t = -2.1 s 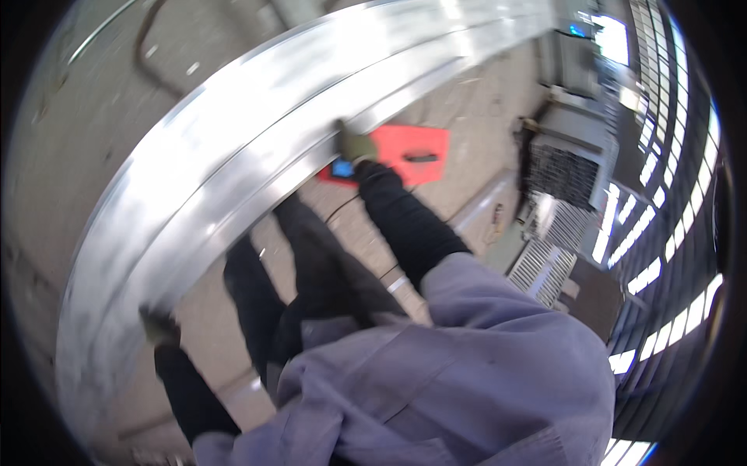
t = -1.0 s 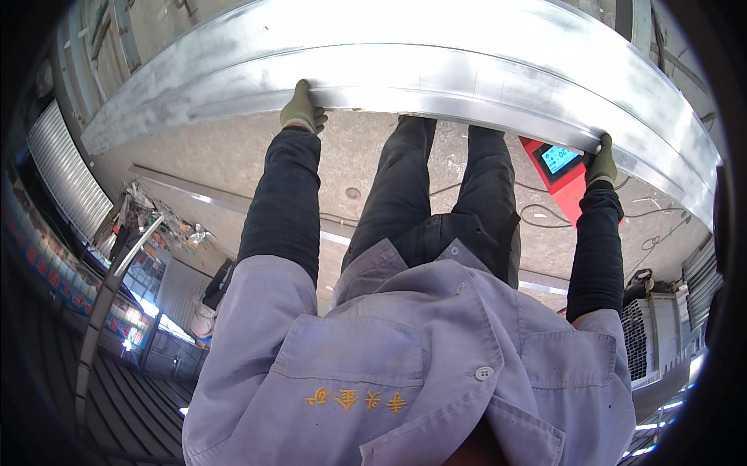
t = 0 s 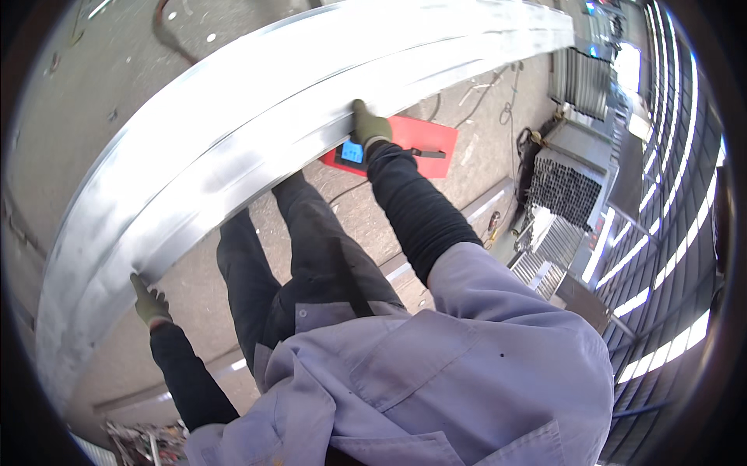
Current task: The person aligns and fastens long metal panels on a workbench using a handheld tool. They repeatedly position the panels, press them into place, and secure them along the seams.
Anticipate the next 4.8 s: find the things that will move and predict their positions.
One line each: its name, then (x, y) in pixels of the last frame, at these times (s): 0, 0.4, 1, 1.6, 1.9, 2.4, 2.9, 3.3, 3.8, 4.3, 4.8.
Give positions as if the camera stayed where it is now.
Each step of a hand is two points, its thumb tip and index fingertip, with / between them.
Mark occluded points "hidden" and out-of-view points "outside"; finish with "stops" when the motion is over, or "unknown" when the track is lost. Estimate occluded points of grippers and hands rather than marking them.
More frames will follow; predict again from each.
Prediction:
long narrow aluminum bar: (245, 189) (256, 179) (256, 184) (276, 179) (268, 193) (262, 189) (266, 182) (254, 183) (250, 180) (267, 170) (261, 174)
marker pen: hidden hidden hidden hidden hidden hidden (168, 213) (177, 221) (179, 219) (189, 210) (174, 221)
left hand: (132, 273)/(146, 283) (154, 258)/(151, 267) (159, 253)/(161, 269) (171, 255)/(169, 254) (174, 249)/(169, 271) (176, 246)/(176, 264) (181, 239)/(160, 271) (181, 236)/(158, 270) (180, 235)/(157, 269) (179, 234)/(158, 264) (177, 236)/(172, 257)
right hand: (349, 106)/(360, 123) (363, 104)/(366, 130) (369, 111)/(371, 136) (377, 141)/(382, 136) (390, 131)/(402, 129) (259, 164)/(252, 172) (158, 219)/(175, 209) (159, 220)/(174, 209) (170, 222)/(182, 211) (181, 210)/(194, 204) (163, 224)/(175, 212)

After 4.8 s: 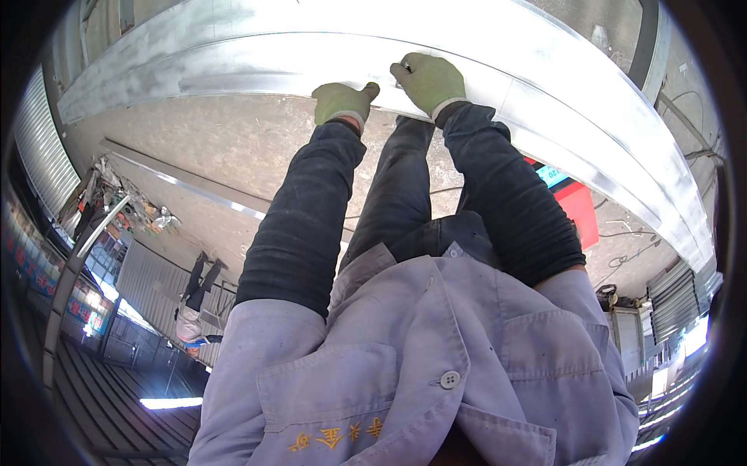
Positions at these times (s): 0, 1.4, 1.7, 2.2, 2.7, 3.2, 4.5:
long narrow aluminum bar: (496, 121) (449, 115) (456, 119) (457, 128) (458, 127) (456, 130) (451, 124)
marker pen: (403, 75) hidden (611, 160) (635, 184) (644, 193) (650, 202) hidden
left hand: (373, 86)/(338, 96) (331, 75)/(314, 91) (329, 75)/(302, 88) (320, 74)/(288, 90) (314, 73)/(283, 94) (309, 72)/(278, 94) (306, 73)/(277, 93)
right hand: (395, 67)/(407, 69) (564, 127)/(563, 135) (608, 159)/(606, 163) (634, 179)/(632, 183) (643, 187)/(643, 192) (652, 196)/(652, 200) (631, 191)/(623, 192)

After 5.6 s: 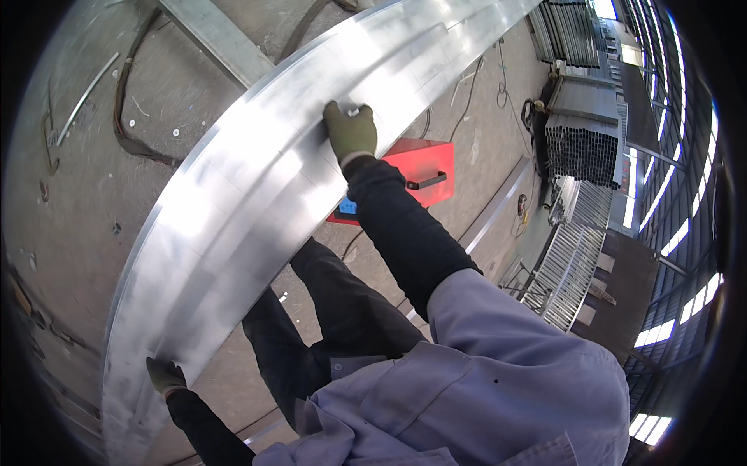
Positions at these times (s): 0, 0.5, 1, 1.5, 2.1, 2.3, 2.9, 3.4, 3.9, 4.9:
long narrow aluminum bar: (233, 216) (229, 190) (231, 189) (215, 207) (201, 220) (199, 223) (196, 223) (193, 226) (198, 226) (169, 243)
marker pen: (351, 112) (330, 92) (330, 92) hidden hidden hidden hidden hidden hidden (129, 297)
left hand: (146, 361)/(156, 353) (128, 343)/(135, 336) (128, 345)/(134, 338) (135, 325)/(141, 327) (127, 324)/(141, 331) (127, 321)/(141, 328) (125, 320)/(141, 328) (129, 324)/(143, 346) (137, 315)/(141, 340) (143, 308)/(143, 331)
right hand: (332, 104)/(357, 112) (312, 83)/(343, 92) (311, 81)/(347, 87) (321, 81)/(347, 68) (330, 62)/(358, 73) (331, 61)/(360, 72) (330, 60)/(357, 73) (330, 61)/(359, 72) (333, 60)/(355, 79) (113, 294)/(120, 282)

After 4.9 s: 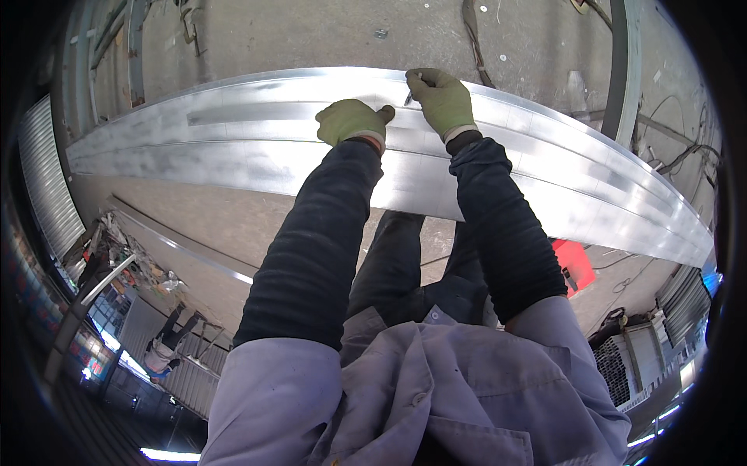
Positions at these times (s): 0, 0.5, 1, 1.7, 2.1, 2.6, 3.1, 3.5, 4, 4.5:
long narrow aluminum bar: (496, 126) (495, 124) (495, 124) (500, 130) (484, 146) (490, 139) (488, 138) stops
marker pen: (411, 96) (407, 97) (407, 97) (432, 101) (501, 100) (605, 141) (627, 159) stops
left hand: (392, 113)/(347, 120) (394, 114)/(335, 112) (392, 115)/(335, 115) (381, 110)/(346, 120) (335, 108)/(309, 119) (326, 103)/(305, 107) (322, 102)/(297, 111) (314, 102)/(290, 111) stops
right hand: (411, 75)/(415, 76) (404, 81)/(405, 79) (403, 86)/(402, 81) (430, 84)/(432, 82) (498, 94)/(497, 95) (604, 133)/(601, 135) (629, 149)/(627, 151) (643, 151)/(636, 149) stops

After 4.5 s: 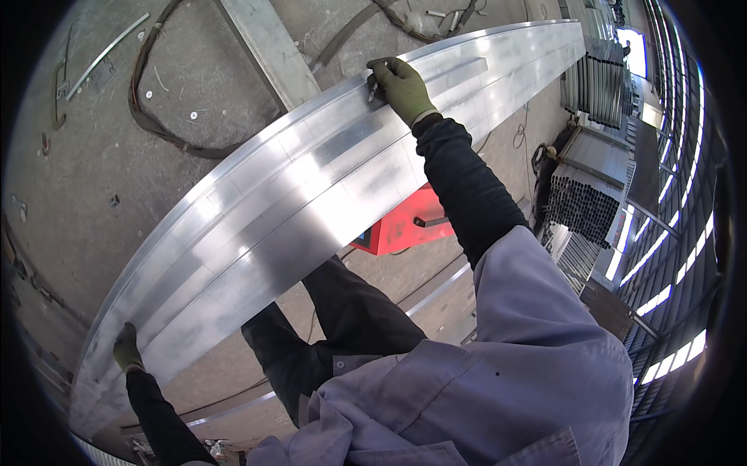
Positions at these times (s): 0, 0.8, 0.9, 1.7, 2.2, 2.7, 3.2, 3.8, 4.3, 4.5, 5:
long narrow aluminum bar: (254, 196) (255, 201) (253, 205) (241, 214) (232, 216) (206, 241) (198, 251) (227, 219) (241, 207) (243, 203) (252, 200)
marker pen: (373, 90) (343, 110) (323, 130) (287, 158) (218, 215) (162, 267) (134, 298) (165, 264) (339, 113) (364, 97) (389, 81)
left hand: (128, 323)/(128, 333) (130, 323)/(128, 332) (130, 323)/(127, 334) (133, 317)/(130, 331) (137, 313)/(132, 330) (140, 309)/(137, 328) (138, 308)/(138, 329) (137, 311)/(138, 327) (128, 315)/(132, 327) stops
right hand: (375, 63)/(368, 66) (348, 97)/(349, 105) (326, 115)/(329, 120) (280, 146)/(296, 143) (212, 204)/(228, 200) (156, 260)/(169, 253) (127, 294)/(137, 284) (157, 255)/(167, 245) (336, 101)/(347, 97) (364, 82)/(375, 81) (389, 65)/(398, 65)

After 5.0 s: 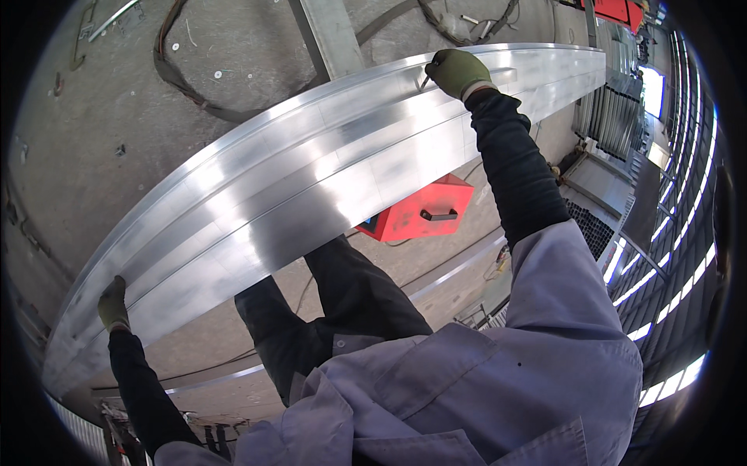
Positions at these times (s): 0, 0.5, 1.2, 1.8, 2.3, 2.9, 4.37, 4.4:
long narrow aluminum bar: (266, 172) (276, 171) (279, 170) (280, 172) (280, 169) (274, 168) (265, 367) (267, 370)
marker pen: (426, 79) (462, 72) (485, 69) (495, 67) (496, 69) (380, 137) hidden hidden
left hand: (119, 277)/(115, 285) (116, 280)/(114, 289) (113, 284)/(112, 290) (112, 287)/(110, 288) (112, 288)/(111, 289) (115, 283)/(114, 282) (199, 407)/(187, 407) (204, 408)/(193, 408)
right hand: (429, 65)/(436, 66) (465, 59)/(470, 60) (488, 56)/(494, 60) (497, 54)/(503, 59) (498, 59)/(502, 62) (367, 120)/(365, 119) (377, 285)/(375, 299) (379, 288)/(376, 300)

